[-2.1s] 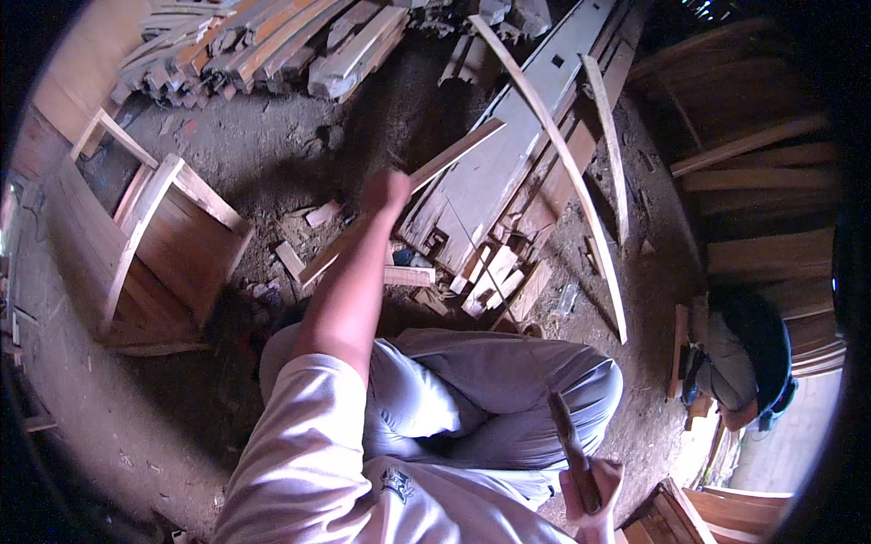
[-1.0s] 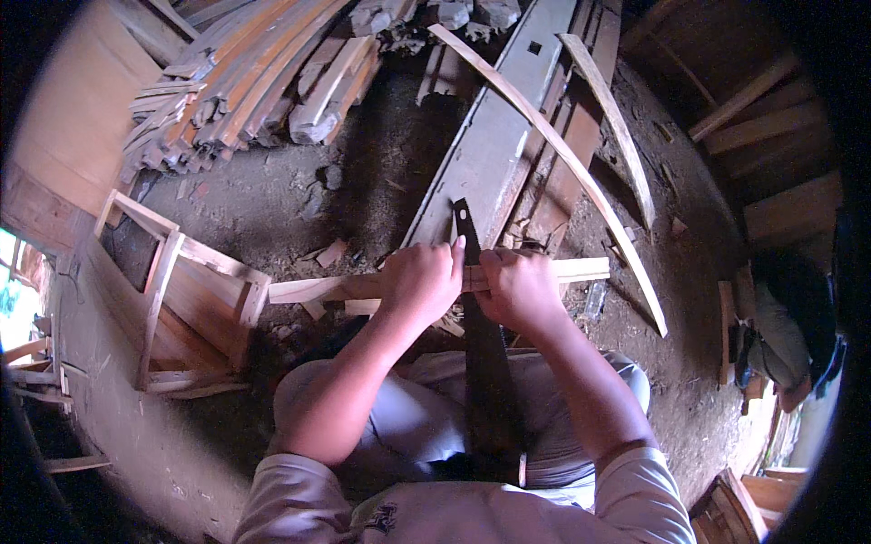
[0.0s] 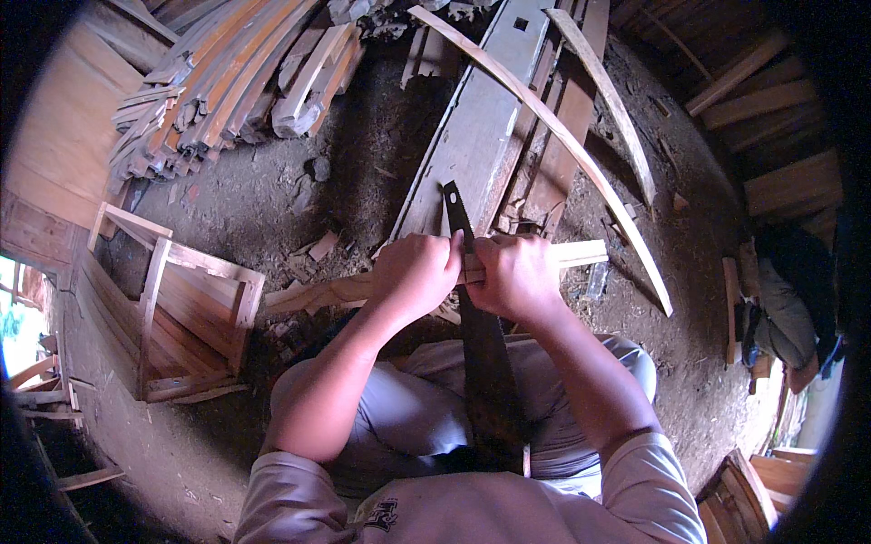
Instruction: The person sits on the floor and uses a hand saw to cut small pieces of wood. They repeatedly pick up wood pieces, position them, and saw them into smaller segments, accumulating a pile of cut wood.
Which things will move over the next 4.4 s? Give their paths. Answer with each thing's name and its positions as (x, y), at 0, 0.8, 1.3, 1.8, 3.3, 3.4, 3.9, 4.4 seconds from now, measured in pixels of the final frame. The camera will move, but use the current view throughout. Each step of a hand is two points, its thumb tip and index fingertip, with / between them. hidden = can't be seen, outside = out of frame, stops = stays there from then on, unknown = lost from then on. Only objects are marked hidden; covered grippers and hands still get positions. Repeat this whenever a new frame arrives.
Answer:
long wooden strip: (415, 275) (420, 277) (428, 280) (410, 262) (344, 267) (344, 261) (367, 216) (424, 287)
short wooden strip: hidden hidden hidden hidden (519, 244) (519, 235) (499, 224) (463, 284)
left hand: (460, 240)/(439, 263) (463, 234)/(444, 267) (445, 257)/(439, 286) (441, 261)/(426, 265) (390, 215)/(382, 221) (384, 205)/(375, 214) (383, 195)/(394, 187) (416, 210)/(424, 202)
right hand: (479, 269)/(492, 264) (476, 275)/(489, 268) (474, 302)/(491, 281) (470, 263)/(502, 259) (473, 246)/(491, 238) (484, 245)/(492, 225) (492, 230)/(495, 243) (462, 258)/(450, 247)

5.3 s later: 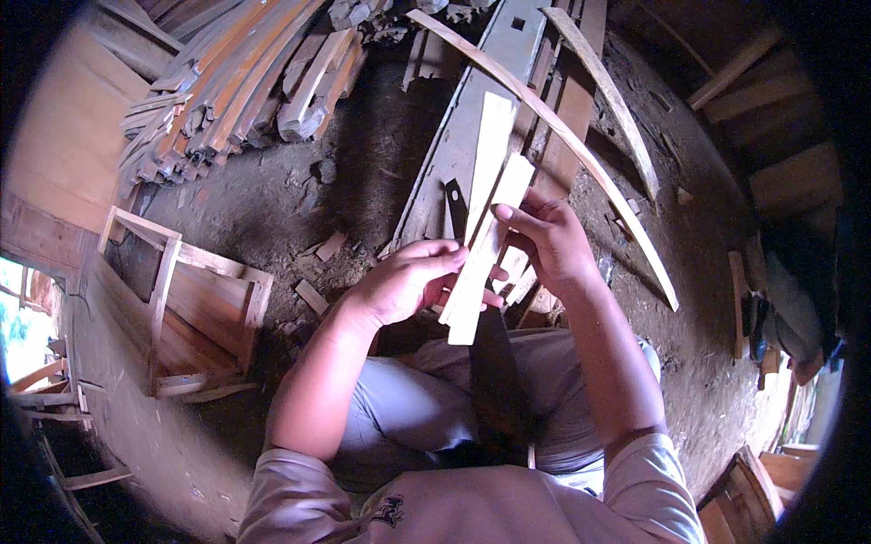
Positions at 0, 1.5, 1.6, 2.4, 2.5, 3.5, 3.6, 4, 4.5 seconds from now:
long wooden strip: (480, 204) (472, 236) (473, 236) (474, 232) (475, 232) (472, 214) (474, 214) (479, 212) (499, 229)
short wooden strip: (489, 249) (470, 265) (470, 266) (469, 262) (468, 262) (465, 250) (466, 249) (468, 248) (482, 270)
left hand: (463, 243)/(492, 257) (475, 262)/(487, 259) (474, 261)/(485, 260) (477, 265)/(484, 258) (476, 265)/(483, 258) (464, 271)/(474, 254) (464, 271)/(474, 252) (464, 276)/(473, 258) (465, 295)/(493, 281)
right hand: (502, 205)/(493, 196) (472, 226)/(478, 214) (472, 226)/(478, 212) (471, 227)/(470, 229) (470, 225)/(470, 230) (465, 238)/(464, 227) (466, 238)/(464, 227) (467, 244)/(469, 232) (510, 219)/(505, 225)

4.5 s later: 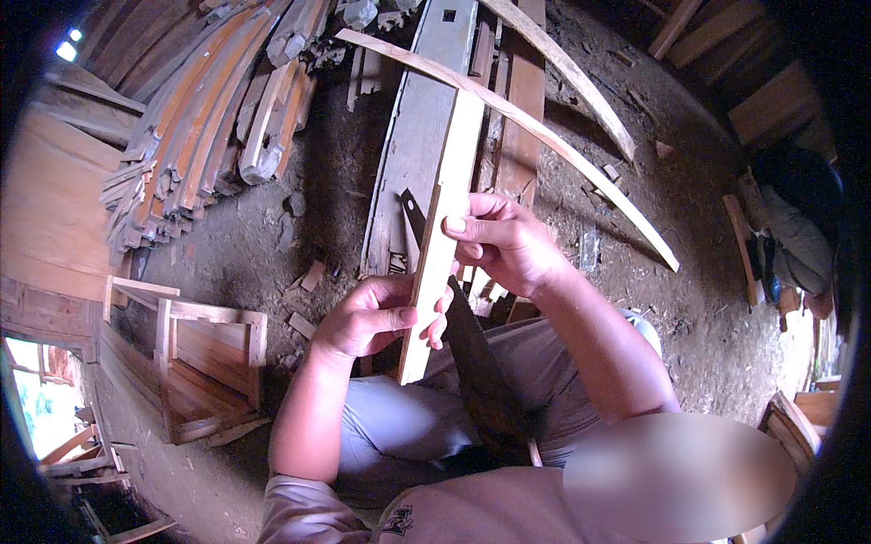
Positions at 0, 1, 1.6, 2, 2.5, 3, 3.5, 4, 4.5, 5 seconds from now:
hand saw: (472, 354) (472, 354) (481, 321) (481, 319) (499, 278) (380, 226) (393, 230) (401, 228) (393, 236) (388, 241)
long wooden strip: (442, 234) (401, 240) (374, 224) (362, 229) (356, 238) (370, 246) (373, 248) stops
short wooden strip: (433, 279) (398, 255) (373, 231) (362, 229) hidden hidden hidden hidden hidden hidden
left hand: (418, 308)/(452, 286) (410, 256)/(398, 251) (382, 228)/(367, 223) (376, 228)/(358, 221) (364, 225)/(359, 237) (376, 238)/(369, 235) (378, 240)/(372, 233) (375, 221)/(378, 234) (373, 216)/(375, 230) (377, 223)/(379, 229)
right hand: (449, 222)/(448, 228) (428, 266)/(438, 262) (501, 449)/(505, 440) (505, 447)/(509, 437) (560, 412)/(574, 403) (419, 265)/(433, 265) (426, 266)/(438, 271) (430, 265)/(444, 268) (419, 278)/(431, 274) (413, 284)/(401, 241)

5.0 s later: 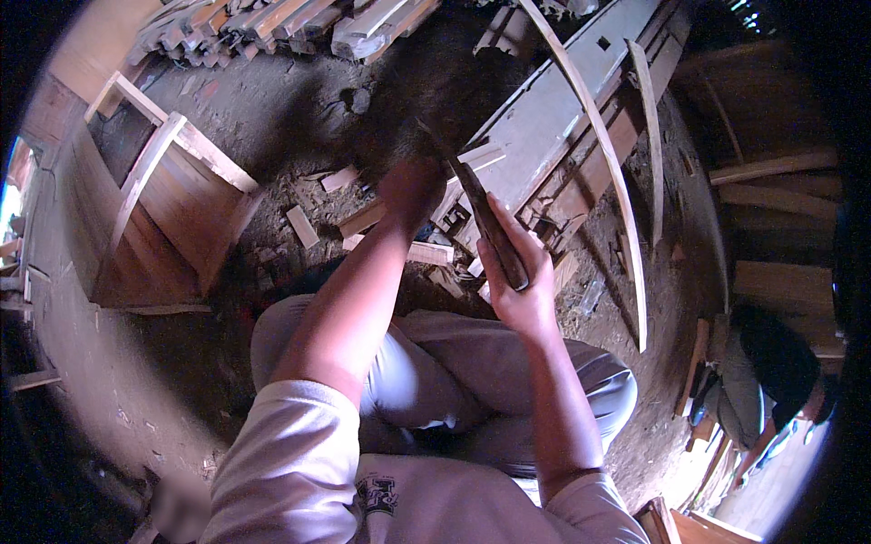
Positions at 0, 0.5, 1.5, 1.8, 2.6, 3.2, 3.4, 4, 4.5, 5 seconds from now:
hand saw: (474, 193) (497, 243) (502, 252) (476, 200) (505, 210) (474, 180) (502, 223) (474, 180) (511, 263) (478, 196)
right hand: (485, 247)/(497, 202) (534, 333)/(547, 284) (549, 363)/(560, 314) (492, 259)/(504, 213) (543, 290)/(553, 250) (512, 236)/(517, 204) (540, 288)/(544, 251) (505, 229)/(511, 198) (552, 357)/(564, 309) (507, 264)/(518, 224)

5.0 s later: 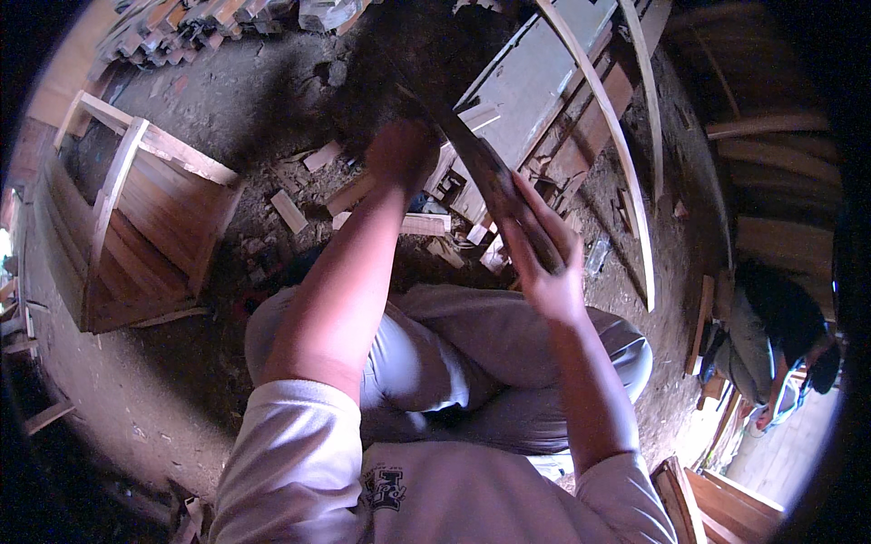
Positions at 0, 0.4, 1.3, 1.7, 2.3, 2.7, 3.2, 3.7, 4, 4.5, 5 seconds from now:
hand saw: (476, 160) (487, 188) (455, 136) (510, 229) (471, 162) (498, 210) (508, 206) (482, 172) (485, 174) (565, 286) (610, 260)
left hand: (424, 134)/(419, 138) (425, 138)/(423, 140) (430, 132)/(426, 132) (428, 130)/(427, 136) (434, 130)/(427, 136) (426, 135)/(419, 142) (424, 135)/(421, 139) (431, 134)/(428, 139) (430, 130)/(425, 137) (426, 127)/(420, 135) (417, 114)/(406, 125)
right hand: (514, 233)/(522, 189) (531, 267)/(538, 220) (485, 190)/(491, 149) (555, 340)/(569, 291) (493, 220)/(502, 174) (543, 306)/(552, 251) (552, 285)/(560, 233) (516, 231)/(522, 182) (518, 243)/(525, 192) (615, 433)/(643, 386) (633, 412)/(653, 370)

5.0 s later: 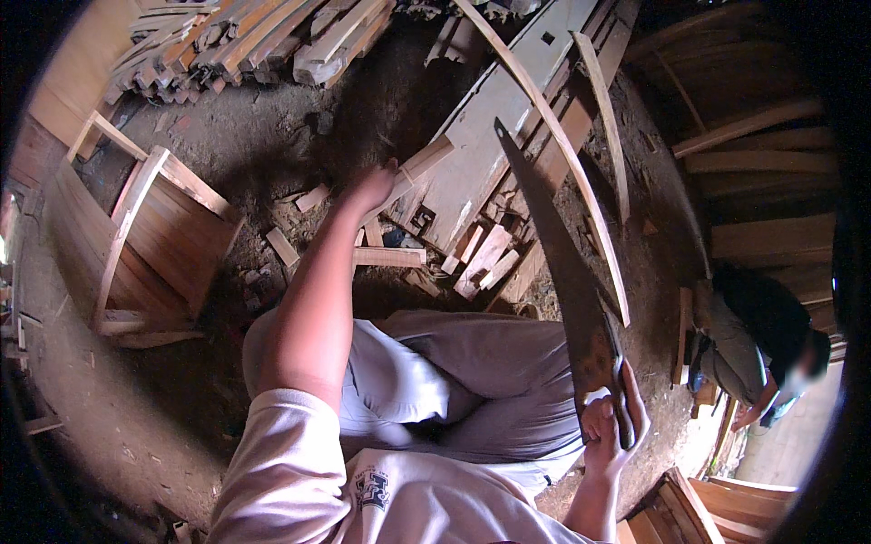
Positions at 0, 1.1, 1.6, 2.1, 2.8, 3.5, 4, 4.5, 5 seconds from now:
hand saw: (566, 272) (507, 246) (459, 234) (459, 247) (460, 234) (455, 240) (455, 235) (443, 225) (441, 212)
left hand: (394, 161)/(385, 171) (407, 170)/(392, 176) (403, 178)/(395, 186) (401, 171)/(394, 187) (402, 186)/(402, 184) (400, 166)/(398, 174) (407, 174)/(407, 178) (396, 178)/(395, 173) (403, 182)/(399, 183)
right hand: (606, 406)/(622, 368) (555, 357)/(567, 317) (499, 312)/(509, 273) (498, 326)/(504, 280) (511, 314)/(514, 274) (497, 323)/(502, 278) (499, 314)/(502, 270) (478, 288)/(481, 246) (459, 264)/(470, 249)

